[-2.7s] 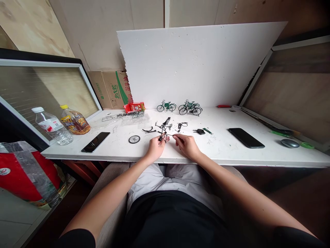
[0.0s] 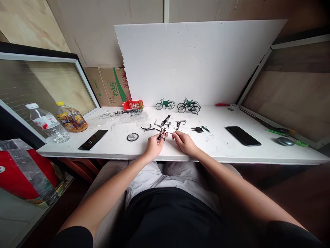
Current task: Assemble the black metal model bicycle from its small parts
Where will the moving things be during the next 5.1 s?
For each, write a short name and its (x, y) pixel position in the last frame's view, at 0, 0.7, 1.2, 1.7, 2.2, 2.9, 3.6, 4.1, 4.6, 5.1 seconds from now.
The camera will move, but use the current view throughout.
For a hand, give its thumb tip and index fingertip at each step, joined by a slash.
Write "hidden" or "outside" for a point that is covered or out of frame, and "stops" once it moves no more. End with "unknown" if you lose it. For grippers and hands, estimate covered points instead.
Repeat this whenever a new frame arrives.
right hand: (173, 134)/(174, 140) (172, 135)/(172, 141) (176, 137)/(171, 136) (176, 136)/(173, 131) (176, 138)/(171, 134) (177, 137)/(173, 133) (176, 137)/(173, 131) (175, 139)/(170, 133) (180, 137)/(169, 134) (170, 135)/(172, 136)

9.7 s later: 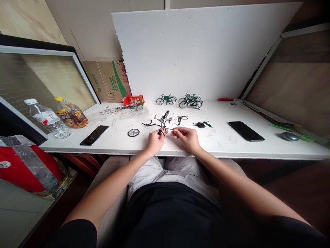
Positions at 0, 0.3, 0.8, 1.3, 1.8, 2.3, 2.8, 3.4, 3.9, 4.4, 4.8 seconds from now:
partly assembled black model bicycle: (163, 124) (163, 124) (164, 124) (163, 124) (163, 124) (166, 126) (169, 128) (161, 120) (139, 110) (132, 107) (137, 109)
small black screwdriver: (172, 129) (173, 129) (173, 129) (173, 129) (173, 130) (178, 127) (177, 133) (189, 119) (195, 126) (195, 127) (196, 129)
left hand: (165, 134)/(168, 131) (165, 134)/(168, 133) (165, 133)/(168, 132) (165, 133)/(167, 132) (165, 133)/(167, 133) (166, 134)/(170, 131) (168, 136)/(171, 130) (166, 128)/(166, 126) (144, 116)/(144, 115) (136, 114)/(136, 111) (142, 116)/(142, 114)
right hand: (174, 130)/(173, 131) (175, 130)/(173, 130) (174, 131)/(173, 129) (174, 131)/(172, 130) (173, 132)/(173, 130) (175, 128)/(176, 130) (170, 133)/(170, 134) (189, 116)/(185, 123) (193, 126)/(193, 126) (189, 120)/(184, 115) (188, 119)/(187, 120)

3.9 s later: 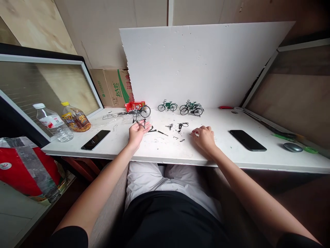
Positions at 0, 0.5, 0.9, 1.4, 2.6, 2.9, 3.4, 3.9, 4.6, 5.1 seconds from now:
partly assembled black model bicycle: (140, 116) (134, 113) (139, 115) (159, 123) (164, 128) stops
miniature black chain loop: (185, 125) (185, 125) (185, 125) (180, 120) (166, 137) (165, 137) (165, 138) (165, 137) (162, 138) (162, 138)
left hand: (145, 123)/(145, 121) (137, 120)/(138, 117) (143, 122)/(143, 120) (161, 135)/(161, 130) (164, 138)/(164, 135) stops
right hand: (194, 133)/(193, 134) (190, 127)/(185, 122) (189, 127)/(188, 127) (185, 119)/(183, 122) (169, 132)/(169, 136) (167, 133)/(167, 137) (167, 133)/(168, 138) (169, 132)/(170, 135) (165, 135)/(167, 138) (165, 136)/(166, 138)

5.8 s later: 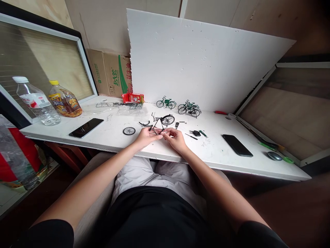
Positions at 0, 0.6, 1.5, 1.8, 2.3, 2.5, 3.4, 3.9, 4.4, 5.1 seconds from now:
small black screwdriver: (192, 136) (192, 136) (192, 136) (190, 134) (186, 132) (175, 125) (166, 130) (171, 136) (172, 134) (173, 133)
right hand: (162, 133)/(163, 134) (166, 129)/(167, 131) (169, 125)/(168, 136) (189, 134)/(187, 132) (189, 133)/(188, 135) (177, 125)/(176, 127) (170, 128)/(166, 129) (172, 127)/(169, 134) (164, 130)/(165, 133) (165, 129)/(166, 135)

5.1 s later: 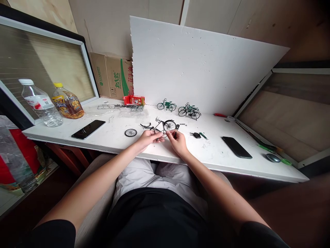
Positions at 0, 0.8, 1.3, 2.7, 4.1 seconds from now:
partly assembled black model bicycle: (162, 127) (162, 133) (164, 136) stops
small black screwdriver: (174, 135) (171, 126) (171, 127) (172, 130) (172, 135)
right hand: (166, 131)/(167, 136) (173, 127)/(167, 128) (171, 128)/(169, 130) (167, 130)/(163, 127) (164, 134)/(162, 133)

